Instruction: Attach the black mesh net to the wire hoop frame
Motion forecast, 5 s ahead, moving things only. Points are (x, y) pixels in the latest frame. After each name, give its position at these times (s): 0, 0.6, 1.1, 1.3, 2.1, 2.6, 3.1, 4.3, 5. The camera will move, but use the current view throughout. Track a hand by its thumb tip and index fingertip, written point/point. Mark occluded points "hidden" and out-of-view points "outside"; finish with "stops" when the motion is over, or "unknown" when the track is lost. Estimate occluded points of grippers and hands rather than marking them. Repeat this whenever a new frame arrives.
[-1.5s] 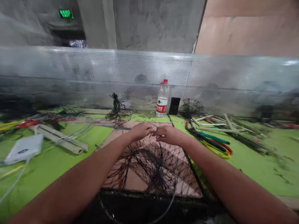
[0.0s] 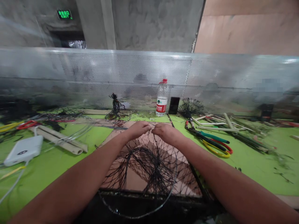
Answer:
silver wire hoop: (138, 173) (138, 175) (138, 175) (138, 175) (138, 177) (139, 176) (138, 174) (138, 177) (140, 180)
left hand: (152, 128)/(147, 132) (154, 137)/(152, 131) (153, 136)/(154, 131) (154, 137)/(153, 131) (150, 131)/(154, 131) (151, 131)/(154, 131) (152, 125)/(149, 131) (154, 129)/(155, 130) (157, 133)/(156, 131)
right hand: (156, 133)/(154, 135) (156, 135)/(155, 137) (157, 134)/(154, 136) (157, 134)/(155, 136) (155, 130)/(152, 131) (156, 126)/(155, 127) (156, 128)/(152, 128) (158, 125)/(157, 127) (162, 118)/(160, 114)

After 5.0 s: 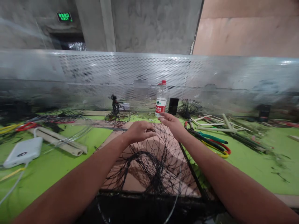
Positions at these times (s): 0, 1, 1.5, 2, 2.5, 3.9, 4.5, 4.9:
left hand: (156, 134)/(155, 132) (154, 133)/(151, 139) (157, 133)/(150, 140) (157, 132)/(154, 128) (154, 132)/(152, 135) (156, 137)/(154, 137) (153, 128)/(150, 129) (153, 128)/(151, 129)
right hand: (161, 119)/(159, 115) (158, 127)/(152, 120) (157, 127)/(152, 124) (159, 125)/(153, 122) (160, 125)/(154, 118) (158, 127)/(157, 126) (157, 132)/(162, 134) (156, 136)/(159, 138)

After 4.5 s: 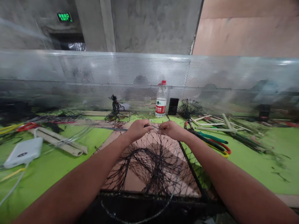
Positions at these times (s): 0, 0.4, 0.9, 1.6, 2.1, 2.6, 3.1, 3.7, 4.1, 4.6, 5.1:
silver wire hoop: (140, 175) (140, 177) (138, 173) (139, 170) (138, 172) (140, 177) (137, 168) (138, 168) (138, 165) (139, 172) (139, 175)
left hand: (153, 128)/(150, 129) (154, 128)/(152, 129) (150, 128)/(151, 128) (152, 129)/(150, 132) (153, 130)/(151, 131) (158, 134)/(157, 133) (150, 122)/(147, 127) (154, 122)/(147, 126) (150, 121)/(145, 126) (155, 127)/(149, 132) (153, 128)/(151, 134)
right hand: (158, 132)/(162, 135) (157, 136)/(159, 138) (159, 129)/(158, 130) (156, 135)/(158, 136) (156, 129)/(156, 130) (158, 125)/(160, 128) (161, 137)/(162, 138) (152, 139)/(155, 142) (159, 131)/(158, 132) (159, 130)/(160, 131) (159, 126)/(158, 123)

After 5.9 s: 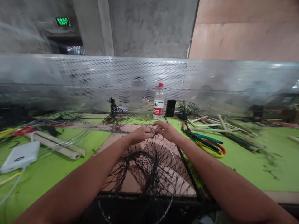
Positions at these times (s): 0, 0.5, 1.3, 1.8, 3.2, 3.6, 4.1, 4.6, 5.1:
silver wire hoop: (137, 179) (137, 179) (137, 172) stops
left hand: (153, 135)/(149, 138) (154, 137)/(151, 139) (151, 129)/(151, 131) (151, 128)/(151, 130) (152, 130)/(151, 133) (151, 130)/(150, 133) (152, 129)/(151, 130) stops
right hand: (156, 130)/(152, 126) (156, 131)/(154, 133) (155, 133)/(154, 133) (159, 132)/(156, 132) (156, 126)/(156, 135) (156, 129)/(156, 132) (156, 129)/(156, 131) (158, 126)/(156, 125) (154, 127)/(152, 128)

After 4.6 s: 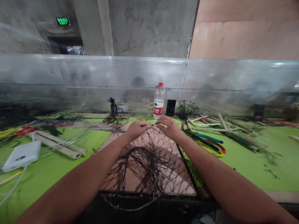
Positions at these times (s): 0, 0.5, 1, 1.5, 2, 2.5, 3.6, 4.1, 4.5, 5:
right hand: (158, 126)/(156, 125) (154, 127)/(153, 128) (153, 128)/(154, 131) (155, 130)/(153, 132) (152, 132)/(153, 126) (155, 126)/(155, 132) (155, 126)/(158, 131) (156, 125)/(157, 124) (155, 127)/(154, 127) (156, 127)/(153, 127)

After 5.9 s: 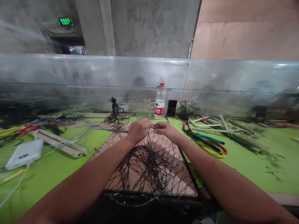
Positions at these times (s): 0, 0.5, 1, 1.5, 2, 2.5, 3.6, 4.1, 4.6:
black mesh net: (148, 164) (148, 163) (148, 163) (148, 163) (147, 161) (147, 157) (145, 171) (146, 169) (149, 169)
silver wire hoop: (138, 166) (139, 166) (139, 165) (139, 167) (139, 162) (141, 157) (140, 171) (140, 169) (143, 169)
left hand: (153, 126)/(152, 126) (153, 126)/(153, 126) (152, 126)/(152, 126) (154, 127)/(153, 127) (146, 124)/(147, 124) (147, 125)/(146, 127) (147, 136)/(147, 136) stops
right hand: (155, 131)/(157, 130) (155, 129)/(159, 129) (156, 126)/(158, 129) (157, 126)/(159, 128) (168, 119)/(168, 117) (166, 124)/(165, 123) (160, 133)/(158, 130) (161, 127)/(160, 129) (163, 125)/(161, 125)

